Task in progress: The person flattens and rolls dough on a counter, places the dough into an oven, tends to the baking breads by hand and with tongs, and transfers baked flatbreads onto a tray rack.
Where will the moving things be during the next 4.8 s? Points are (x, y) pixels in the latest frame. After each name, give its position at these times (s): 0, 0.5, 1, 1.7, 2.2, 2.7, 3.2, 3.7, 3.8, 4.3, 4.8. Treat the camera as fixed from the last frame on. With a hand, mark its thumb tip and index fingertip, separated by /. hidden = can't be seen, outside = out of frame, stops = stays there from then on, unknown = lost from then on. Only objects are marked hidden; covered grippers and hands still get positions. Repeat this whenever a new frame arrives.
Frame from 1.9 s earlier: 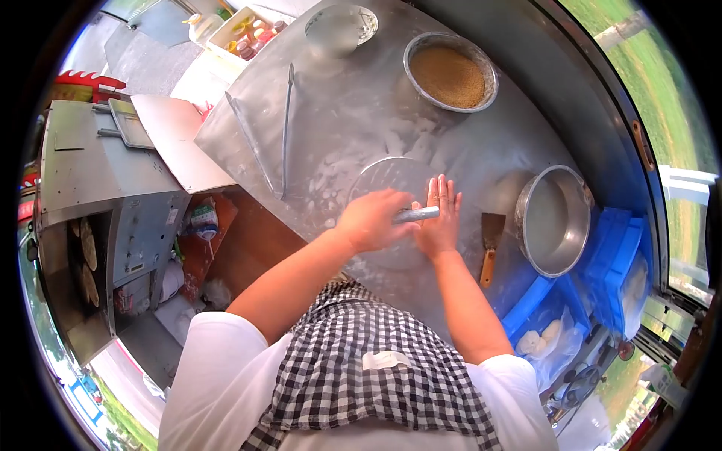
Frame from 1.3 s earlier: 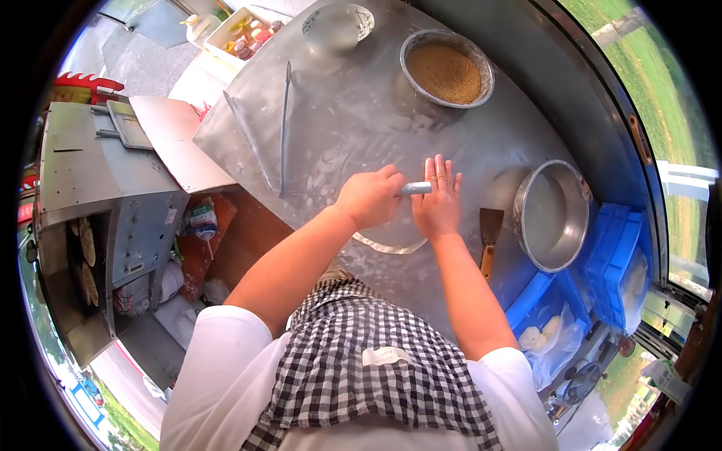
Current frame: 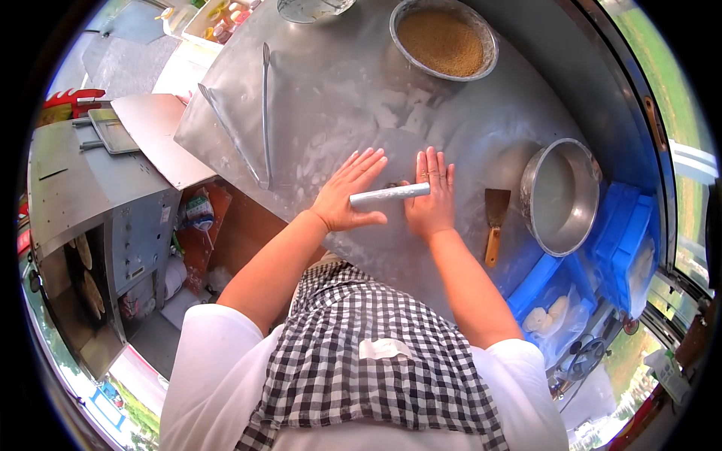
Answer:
round metal dough press with handle: (389, 194) (388, 188) (387, 189) (388, 189) (388, 194) (400, 162) (273, 125) (267, 128) stops
pale round raw dough: (383, 219) (383, 219) (383, 219) (383, 219) (383, 219) (383, 219) (383, 219) (383, 219) (383, 219) (383, 219) (389, 201)
left hand: (387, 216)/(387, 159) (392, 215)/(391, 163) (394, 219)/(390, 165) (399, 231)/(392, 176) (373, 218)/(378, 187) (397, 176)/(384, 170) (258, 128)/(247, 132) (245, 130)/(229, 122) (232, 137)/(208, 126) (360, 250)/(365, 225) (362, 252)/(361, 218)
right hand: (405, 183)/(423, 154) (405, 183)/(423, 153) (403, 193)/(420, 162) (404, 195)/(420, 165) (449, 202)/(466, 180) (472, 211)/(484, 194) (449, 202)/(457, 185) (443, 194)/(452, 176) (443, 194)/(452, 176) (437, 197)/(451, 184) (425, 195)/(436, 194)

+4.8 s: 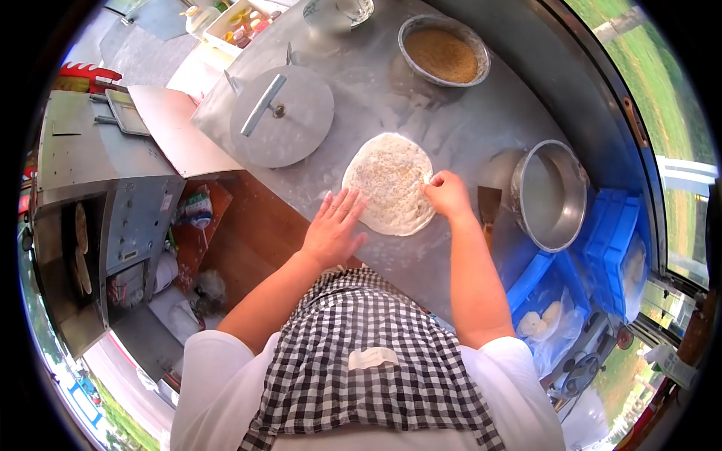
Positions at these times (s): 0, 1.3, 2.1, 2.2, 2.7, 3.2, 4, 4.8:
pale round raw dough: (390, 184) (384, 185) (345, 216) (341, 223) (317, 232) (325, 229) (297, 248) (168, 329)
left hand: (362, 235)/(363, 201) (367, 195)/(358, 176) (340, 206)/(355, 198) (331, 213)/(345, 200) (324, 214)/(348, 200) (324, 208)/(344, 195) (267, 258)/(302, 210) (167, 324)/(165, 293)
right hand: (422, 187)/(432, 188) (413, 176)/(418, 178) (339, 260)/(347, 257) (334, 271)/(340, 268) (317, 280)/(322, 269) (375, 248)/(381, 233) (351, 192)/(333, 213) (202, 250)/(199, 253)

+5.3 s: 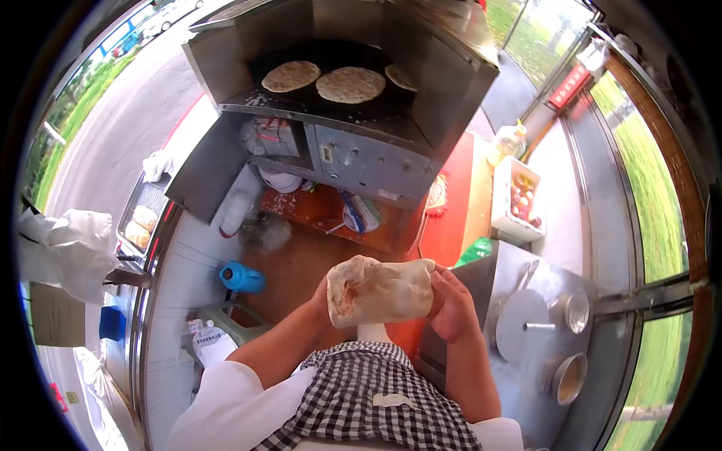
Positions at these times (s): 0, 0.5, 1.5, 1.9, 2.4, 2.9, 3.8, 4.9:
pale round raw dough: (380, 291) (341, 125) (229, 32) (248, 29) (250, 17) (239, 14) (313, 34) (317, 37)
lightly browned round flatbread: (290, 77) (290, 77) (290, 77) (290, 77) (296, 67) (278, 48) (294, 16) (294, 16)
left hand: (356, 266)/(376, 266) (364, 195)/(362, 170) (257, 79)/(267, 71) (254, 66)/(260, 62) (259, 57)/(264, 52) (244, 56)/(254, 57) (319, 77)/(327, 64) (340, 81)/(344, 64)
right hand: (437, 274)/(422, 264) (389, 159)/(371, 163) (312, 92)/(311, 99) (311, 69)/(311, 76) (301, 78)/(307, 70) (282, 64)/(288, 58) (365, 76)/(368, 75) (357, 83)/(358, 83)

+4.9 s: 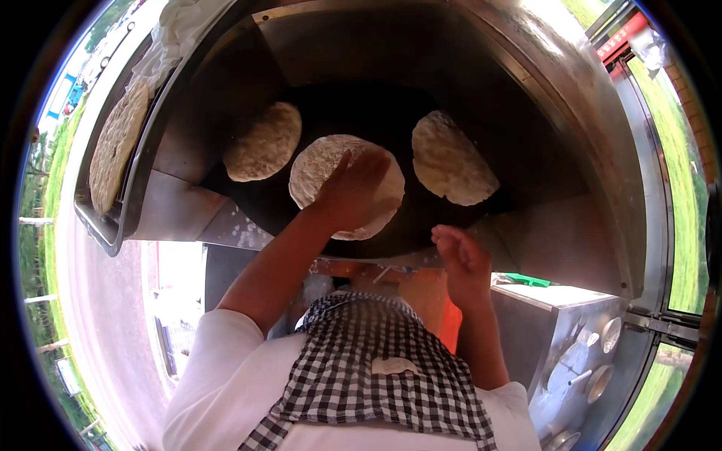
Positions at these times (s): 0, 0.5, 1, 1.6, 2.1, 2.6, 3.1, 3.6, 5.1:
left hand: (390, 201)/(384, 155) (379, 179)/(373, 140) (354, 248)/(354, 200) (380, 263)/(384, 215) (391, 262)/(394, 212) (378, 270)/(381, 218) (379, 257)/(381, 211) (378, 247)/(380, 199) (383, 255)/(389, 206)
right hand: (441, 242)/(438, 230) (431, 251)/(430, 240) (423, 253)/(422, 242) (421, 253)/(420, 242) (426, 251)/(426, 240) (416, 240)/(418, 227) (391, 245)/(397, 218) (397, 247)/(407, 219) (392, 246)/(406, 218)

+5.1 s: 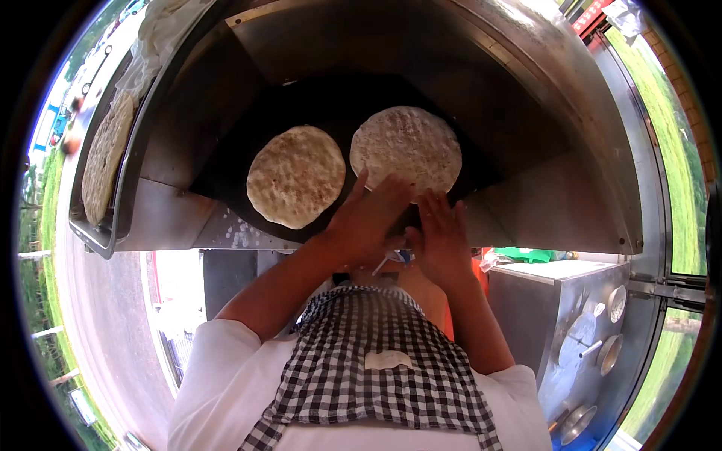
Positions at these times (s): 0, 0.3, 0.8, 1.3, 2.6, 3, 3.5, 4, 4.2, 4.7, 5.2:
round metal dough press with handle: (576, 344) (576, 344) (576, 344) (576, 344) (576, 344) (576, 344) (576, 344) (576, 344) (576, 344) (578, 354) (569, 383)
lightly browned round flatbread: (296, 176) (296, 176) (296, 176) (317, 180) (351, 199) (434, 185) stops
left hand: (405, 240)/(407, 189) (387, 181)/(380, 144) (389, 151)/(378, 115) (313, 177)/(298, 146) (355, 215)/(366, 178) (318, 245)/(308, 217) (319, 287)/(315, 262) (340, 311)/(342, 287) (377, 317)/(379, 296) (447, 330)/(451, 313) (440, 322)/(443, 306)
right hand: (412, 230)/(424, 201) (414, 228)/(425, 199) (420, 231)/(427, 206) (424, 232)/(431, 208) (444, 253)/(447, 231) (452, 262)/(455, 241) (478, 318)/(487, 301) (568, 353)/(571, 348) (590, 360)/(596, 366) (590, 362)/(584, 361) (578, 378)/(584, 384)

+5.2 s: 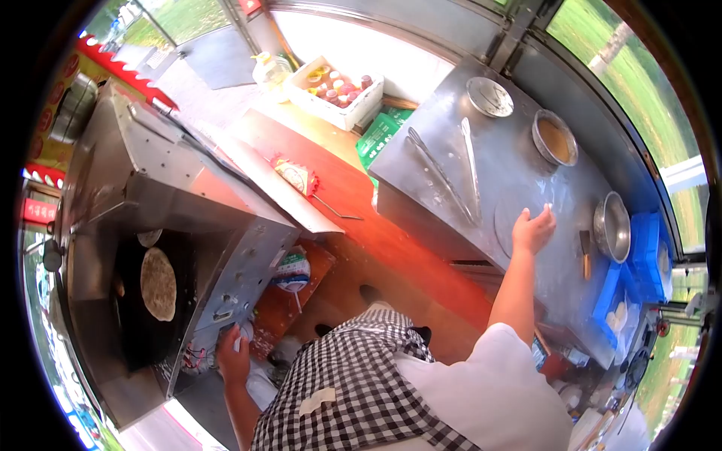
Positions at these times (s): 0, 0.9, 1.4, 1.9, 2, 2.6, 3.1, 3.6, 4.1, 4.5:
round metal dough press with handle: (526, 225) (414, 365) hidden hidden hidden hidden hidden hidden hidden hidden
long metal tongs: (456, 176) (306, 199) (152, 348) (126, 317) (125, 318) (156, 336) (157, 362) (201, 444) outside outside
oblong golden baked bread: (118, 288) (118, 288) (118, 288) (115, 291) (113, 292) (138, 323) (137, 363) outside outside outside
left hand: (244, 339)/(237, 327) (252, 401)/(251, 398) (268, 423)/(268, 422) (300, 426)/(303, 425) (299, 424)/(303, 423) (279, 415)/(284, 415) (285, 424)/(291, 424) (327, 428)/(333, 426) outside/(358, 448) (360, 446)/(364, 442)
right hand: (525, 210)/(543, 207) (293, 268)/(307, 242) (174, 364)/(178, 359) (132, 319)/(136, 321) (130, 320)/(133, 321) (174, 347)/(179, 344) (174, 370)/(177, 365) (204, 436)/(210, 433) outside outside

